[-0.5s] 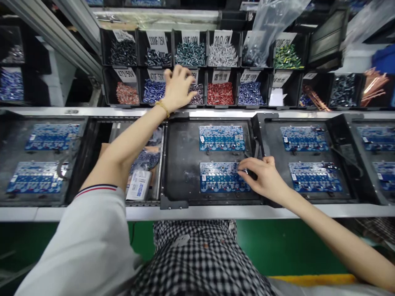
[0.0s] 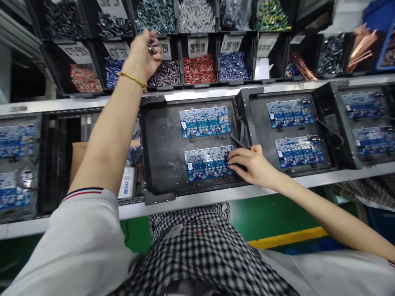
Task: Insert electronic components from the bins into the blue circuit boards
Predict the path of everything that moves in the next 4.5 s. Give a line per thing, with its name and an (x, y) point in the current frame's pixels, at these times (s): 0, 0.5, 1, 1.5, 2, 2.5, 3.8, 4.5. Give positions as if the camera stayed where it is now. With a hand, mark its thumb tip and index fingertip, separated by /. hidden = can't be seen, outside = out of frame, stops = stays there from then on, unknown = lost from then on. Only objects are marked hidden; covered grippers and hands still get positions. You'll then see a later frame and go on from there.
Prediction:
bunch of brown capacitors: (152, 47) (169, 80) (188, 116) (208, 155) (210, 157) (213, 160) (216, 154) hidden
left hand: (148, 29)/(163, 36) (166, 25)/(179, 41) (214, 115)/(211, 124) (215, 140)/(220, 148) (225, 152)/(228, 159) (223, 145)/(226, 157) (228, 139)/(225, 150) (213, 114)/(220, 114)
right hand: (231, 165)/(229, 167) (229, 167)/(229, 168) (228, 168)/(230, 171) (227, 142)/(226, 144) (230, 146)/(226, 149) (232, 148)/(231, 150) (228, 145)/(226, 145) (224, 107)/(224, 110)

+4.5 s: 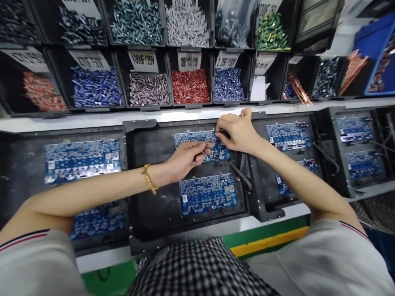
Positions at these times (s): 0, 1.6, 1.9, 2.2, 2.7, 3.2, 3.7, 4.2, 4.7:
few small blue capacitors: hidden (225, 94) (227, 83) (226, 74) (219, 125) (217, 142) (216, 145) (225, 153) (222, 191)
right hand: (219, 133)/(218, 134) (220, 97)/(225, 102) (222, 79)/(218, 90) (222, 73)/(219, 76) (226, 123)/(221, 124) (226, 129)/(222, 133) (226, 128)/(221, 133) (230, 157)/(225, 157) (233, 175)/(230, 179)

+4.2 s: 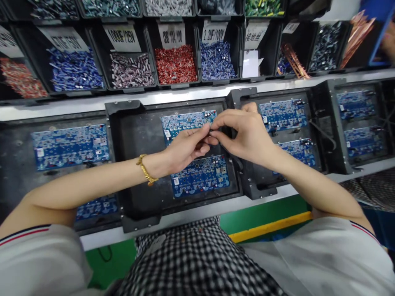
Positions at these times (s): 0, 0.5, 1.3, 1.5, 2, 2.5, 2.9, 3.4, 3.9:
few small blue capacitors: (210, 130) (211, 170) (209, 165) (208, 163) (207, 160) hidden hidden hidden hidden
left hand: (206, 128)/(214, 140) (209, 169)/(213, 169) (206, 164)/(214, 167) (210, 165)/(210, 173) (208, 158)/(207, 171) (99, 19)/(135, 69) outside/(63, 8) unknown
right hand: (217, 134)/(213, 136) (223, 155)/(221, 160) (220, 156)/(218, 159) (222, 152)/(221, 157) (212, 158)/(210, 159) (217, 104)/(215, 109) (215, 108)/(214, 113) (213, 107)/(211, 113) (211, 107)/(210, 113)

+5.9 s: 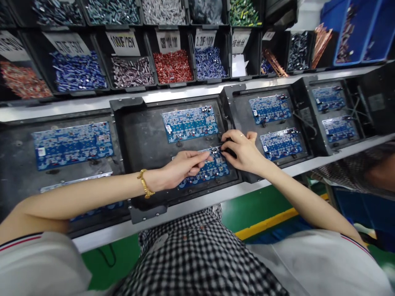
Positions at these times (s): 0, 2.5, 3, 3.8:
left hand: (209, 153)/(213, 160) (85, 74)/(111, 75) (180, 136)/(184, 144) (206, 116)/(213, 115)
right hand: (225, 151)/(224, 152) (179, 179)/(180, 178) (183, 161)/(186, 159) (218, 106)/(219, 110)

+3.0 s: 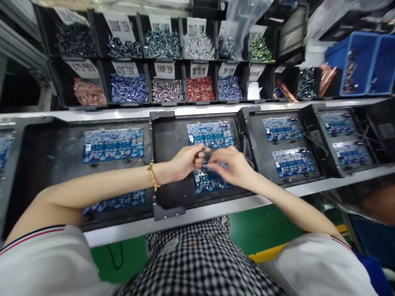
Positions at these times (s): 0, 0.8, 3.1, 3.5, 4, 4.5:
left hand: (204, 144)/(208, 151) (227, 129)/(233, 130) (203, 10)/(216, 12) (226, 74)/(234, 78) (239, 133)/(242, 133) (223, 135)/(229, 131)
right hand: (206, 166)/(207, 165) (236, 122)/(236, 125) (252, 157)/(252, 161) (251, 158)/(252, 161) (249, 137)/(248, 137) unknown

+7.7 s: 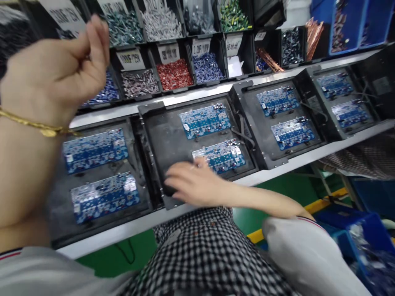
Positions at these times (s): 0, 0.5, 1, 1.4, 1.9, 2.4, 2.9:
black tray with two blue circuit boards: (86, 179) (89, 182) (113, 166) (127, 170) stops
small black capacitor: hidden hidden hidden (128, 165) (155, 125) (156, 124) (156, 128)
right hand: (177, 191)/(172, 181) (151, 214)/(155, 209) (175, 210)/(181, 201) (126, 169)/(127, 166) (155, 122)/(159, 126) (156, 123)/(161, 126) (155, 127)/(161, 127)

